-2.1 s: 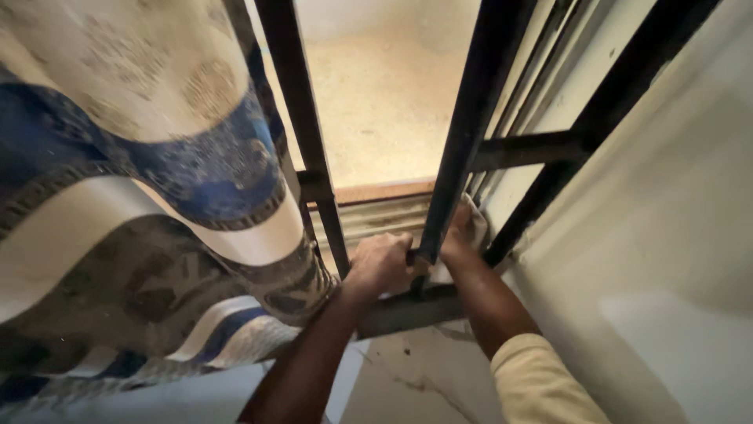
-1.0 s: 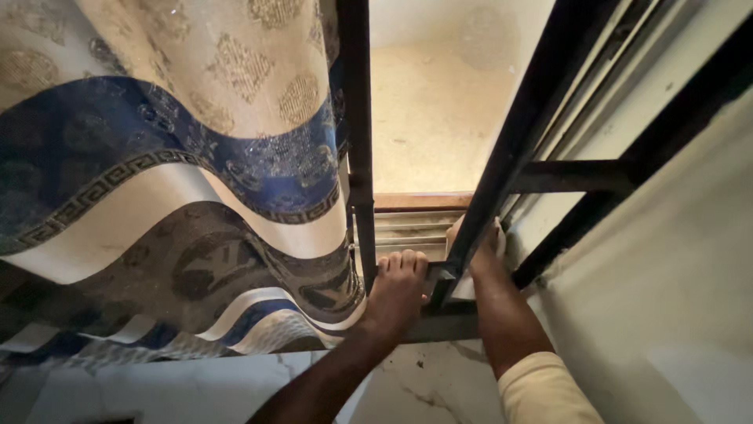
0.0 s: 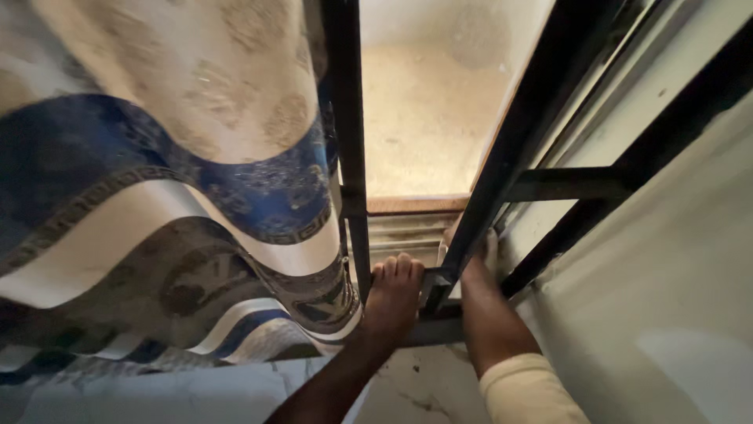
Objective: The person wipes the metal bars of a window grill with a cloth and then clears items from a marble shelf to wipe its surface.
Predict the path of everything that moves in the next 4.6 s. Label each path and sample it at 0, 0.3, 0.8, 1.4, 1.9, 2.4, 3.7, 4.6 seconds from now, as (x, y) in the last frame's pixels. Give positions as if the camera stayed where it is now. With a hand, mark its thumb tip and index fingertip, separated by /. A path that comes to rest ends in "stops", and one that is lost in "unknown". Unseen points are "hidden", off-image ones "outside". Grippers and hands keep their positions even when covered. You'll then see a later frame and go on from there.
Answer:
white cleaning cloth: (489, 245) (463, 273) (476, 304) (481, 357) (460, 288) (400, 232) (410, 221) (429, 233)
left hand: (417, 299)/(411, 272) (409, 295)/(410, 271) (405, 290)/(407, 267) (404, 293)/(406, 266) (403, 294)/(403, 272) (406, 280)/(404, 266) stops
right hand: (456, 222)/(459, 217) (462, 215)/(461, 211) (480, 296)/(490, 290) (491, 358)/(485, 350) (483, 254)/(480, 237) (392, 221)/(387, 211) (411, 218)/(405, 215) (430, 220)/(431, 220)

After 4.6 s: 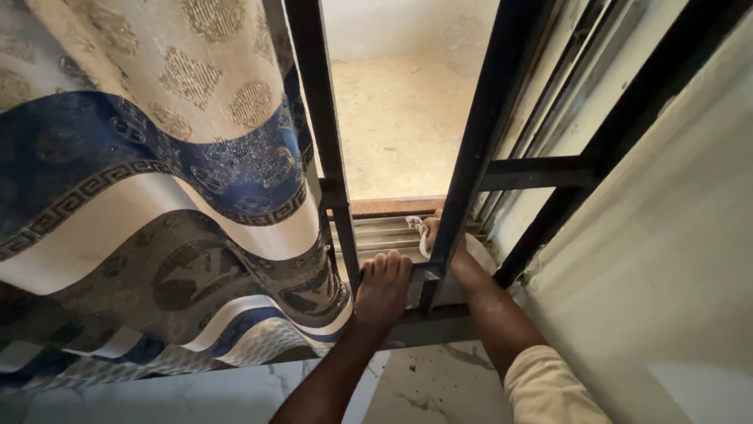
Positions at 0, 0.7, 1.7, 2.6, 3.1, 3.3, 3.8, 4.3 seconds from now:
right hand: (423, 222)/(423, 223) (408, 208)/(410, 211) (433, 224)/(431, 209) (460, 220)/(456, 222) (442, 219)/(441, 222) (447, 209)/(447, 213) (437, 214)/(438, 223) (449, 200)/(443, 207)

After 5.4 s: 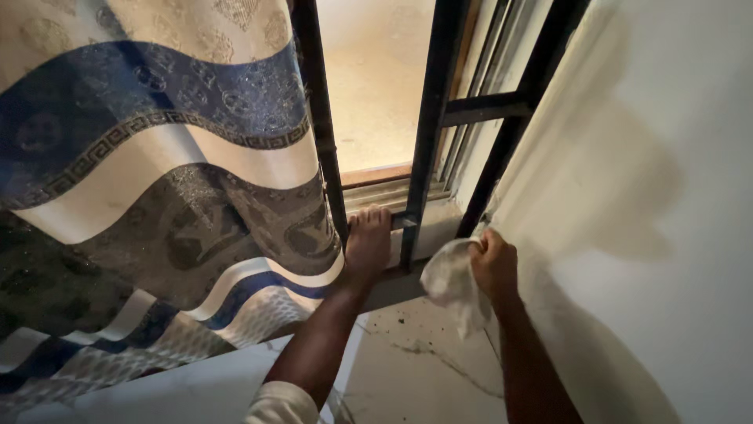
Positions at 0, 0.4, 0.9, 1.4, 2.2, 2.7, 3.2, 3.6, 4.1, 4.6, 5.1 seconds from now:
white cleaning cloth: (454, 280) (399, 194) (400, 197) (407, 197) (450, 243) (449, 284) (407, 189) (405, 205) (405, 202) (395, 206) (456, 247)
right hand: (475, 243)/(487, 250) (410, 190)/(408, 186) (401, 191)/(415, 181) (393, 191)/(402, 186) (459, 245)/(463, 235) (468, 253)/(470, 257) (423, 159)/(421, 156) (419, 171)/(418, 170) (405, 176)/(405, 176) (410, 176)/(413, 177) (468, 253)/(479, 250)

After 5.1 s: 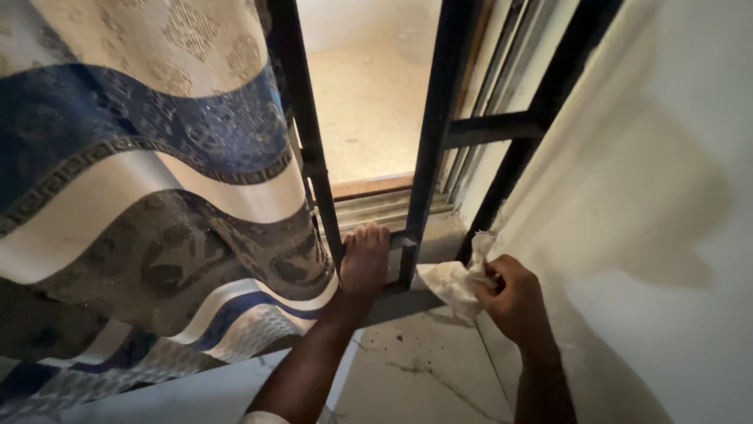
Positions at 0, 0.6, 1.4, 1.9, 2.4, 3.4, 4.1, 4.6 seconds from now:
white cleaning cloth: (459, 280) (427, 278) (408, 231) (418, 273) (456, 311) (408, 216) (408, 223) (435, 259)
left hand: (379, 250)/(377, 233) (375, 254)/(375, 241) (387, 245)/(383, 234) (382, 249)/(381, 232) (381, 246)/(380, 232) (392, 249)/(386, 237) (400, 244)/(388, 231) (389, 251)/(384, 235)
right hand: (471, 288)/(483, 285) (428, 214)/(431, 205) (410, 199)/(410, 199) (427, 193)/(427, 193) (451, 286)/(457, 261) (426, 187)/(425, 187) (418, 185)/(418, 186) (430, 200)/(434, 200)

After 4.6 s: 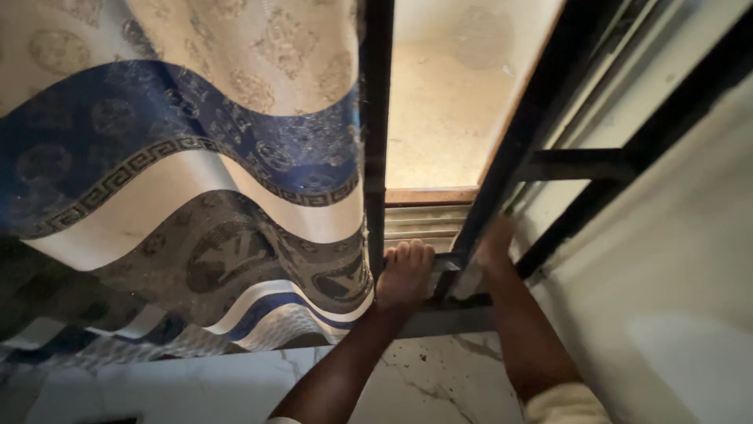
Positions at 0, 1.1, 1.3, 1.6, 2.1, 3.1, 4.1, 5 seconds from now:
white cleaning cloth: (469, 278) (388, 229) (393, 243) (397, 240) (438, 271) (415, 236) (484, 269) (442, 259)
left hand: (423, 270)/(420, 253) (422, 263)/(418, 253) (431, 256)/(425, 249) (437, 247)/(430, 242) (436, 252)/(431, 241) (432, 269)/(430, 258) (419, 281)/(419, 271) (421, 281)/(420, 271)
right hand: (472, 214)/(476, 215) (372, 217)/(367, 212) (352, 227)/(344, 224) (348, 232)/(339, 228) (352, 231)/(339, 227) (426, 242)/(418, 229) (495, 204)/(504, 198) (465, 229)/(471, 229)

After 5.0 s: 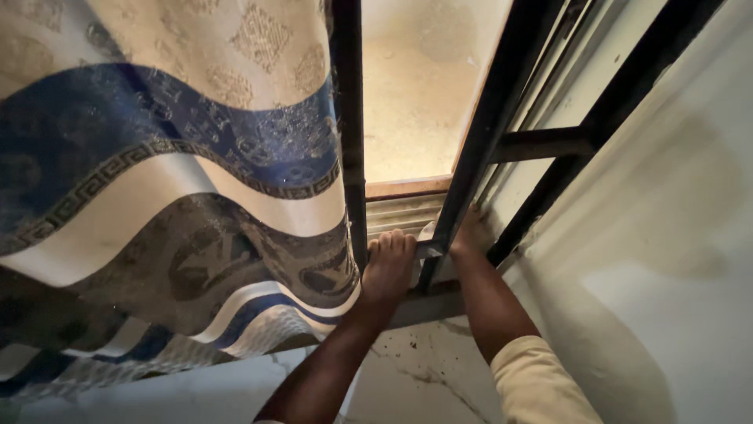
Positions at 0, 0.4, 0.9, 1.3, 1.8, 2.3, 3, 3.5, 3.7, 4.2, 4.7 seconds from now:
white cleaning cloth: (428, 239) (429, 250) (434, 249) (449, 262) (449, 253) (435, 231) (437, 235) (434, 226) (434, 225) (432, 229) (437, 223)
left hand: (405, 255)/(403, 245) (406, 255)/(405, 244) (406, 255)/(404, 245) (409, 255)/(407, 246) (407, 256)/(406, 245) (410, 259)/(409, 246) (414, 259)/(412, 247) (416, 253)/(416, 239) (410, 256)/(411, 243) (413, 254)/(413, 238) (416, 256)/(419, 236)
right hand: (447, 208)/(453, 207) (456, 207)/(459, 209) (464, 196)/(463, 201) (472, 191)/(464, 196) (457, 203)/(465, 202) (451, 199)/(460, 197) (456, 203)/(463, 202) (449, 200)/(456, 199) (449, 201)/(455, 201) (438, 203)/(440, 201) (476, 190)/(472, 190)

